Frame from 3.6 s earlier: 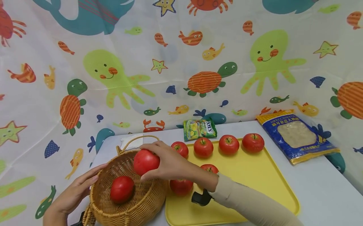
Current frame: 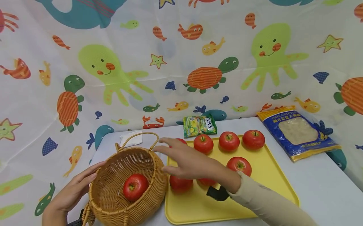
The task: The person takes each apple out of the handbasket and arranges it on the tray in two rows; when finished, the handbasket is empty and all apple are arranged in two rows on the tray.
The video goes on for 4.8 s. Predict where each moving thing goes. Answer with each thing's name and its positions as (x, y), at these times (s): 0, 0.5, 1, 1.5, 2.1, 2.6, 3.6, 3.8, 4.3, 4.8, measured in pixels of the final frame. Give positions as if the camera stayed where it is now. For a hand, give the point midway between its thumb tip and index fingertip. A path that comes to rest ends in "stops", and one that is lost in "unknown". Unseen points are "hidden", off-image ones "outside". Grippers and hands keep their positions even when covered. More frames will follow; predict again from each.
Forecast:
red apple: (136, 188) (136, 188) (130, 192) (132, 191) (116, 181) (168, 145) (264, 156) (264, 158) (266, 162) (264, 164)
right hand: (154, 161) (119, 183) (123, 191) (124, 190) (115, 182) (165, 144) (259, 153) (259, 155) (260, 160) (259, 163)

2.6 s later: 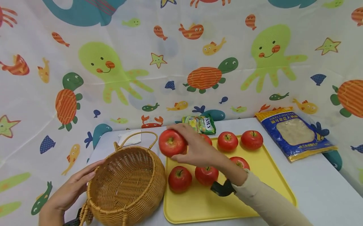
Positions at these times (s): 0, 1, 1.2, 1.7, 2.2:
red apple: (172, 143) (262, 156) (262, 158) (264, 163) (262, 165)
right hand: (165, 144) (257, 153) (257, 155) (259, 160) (257, 163)

